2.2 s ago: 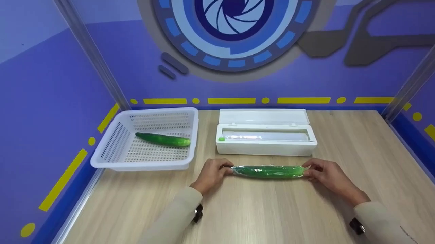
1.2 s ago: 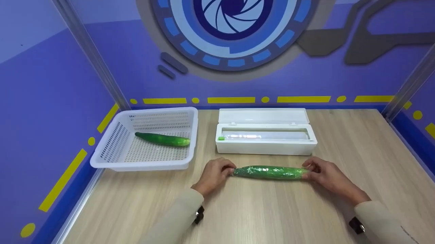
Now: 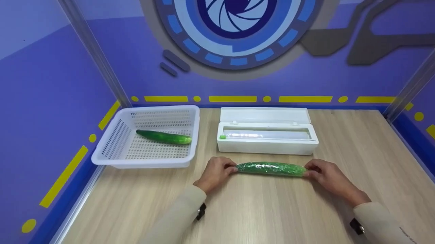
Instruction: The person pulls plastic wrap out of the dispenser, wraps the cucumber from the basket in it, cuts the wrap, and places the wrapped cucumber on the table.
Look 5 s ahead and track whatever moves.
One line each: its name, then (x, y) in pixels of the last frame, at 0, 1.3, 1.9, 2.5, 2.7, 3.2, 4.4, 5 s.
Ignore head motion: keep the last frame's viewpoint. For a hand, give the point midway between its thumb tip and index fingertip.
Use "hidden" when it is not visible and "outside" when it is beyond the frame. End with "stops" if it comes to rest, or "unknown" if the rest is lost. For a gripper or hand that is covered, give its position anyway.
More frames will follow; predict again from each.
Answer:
plastic-wrapped cucumber: (271, 169) (288, 171) (292, 169) (301, 168) (300, 167) (300, 168) (301, 168) (306, 168)
left hand: (240, 170) (254, 174) (256, 172) (267, 171) (267, 171) (267, 172) (267, 172) (271, 171)
right hand: (305, 173) (325, 175) (328, 174) (337, 172) (337, 172) (336, 172) (337, 172) (342, 173)

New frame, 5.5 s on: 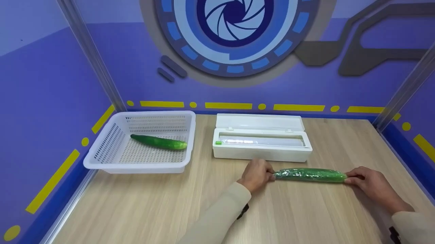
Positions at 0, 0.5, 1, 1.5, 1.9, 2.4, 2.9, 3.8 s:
plastic-wrapped cucumber: (310, 175) (320, 175) (332, 176) (342, 176) (347, 176) (349, 176) stops
left hand: (277, 178) (285, 176) (296, 176) (304, 177) (307, 177) (310, 176) (309, 177) (245, 141)
right hand: (346, 180) (357, 181) (371, 182) (381, 181) (386, 182) (390, 183) (394, 185) (334, 152)

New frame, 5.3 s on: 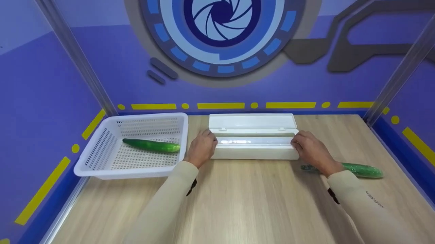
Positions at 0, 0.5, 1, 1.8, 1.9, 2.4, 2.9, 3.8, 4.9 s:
sheet of clear plastic wrap: hidden (254, 140) (255, 138) (255, 139) (254, 138) (255, 134) (255, 131) (257, 123) (261, 114)
left hand: (219, 143) (220, 138) (221, 135) (223, 135) (222, 135) (221, 130) (219, 124) (217, 109) (218, 95)
right hand: (295, 147) (294, 141) (291, 137) (290, 139) (291, 138) (294, 131) (296, 124) (305, 108) (318, 96)

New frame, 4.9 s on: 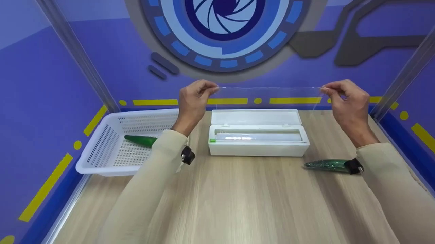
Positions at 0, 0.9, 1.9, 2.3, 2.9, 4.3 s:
sheet of clear plastic wrap: (265, 110) (266, 136) (262, 170) (262, 175) stops
left hand: (220, 90) (224, 140) (223, 200) (223, 207) (223, 212) (228, 208)
right hand: (325, 91) (324, 139) (310, 202) (309, 208) (311, 213) (302, 201)

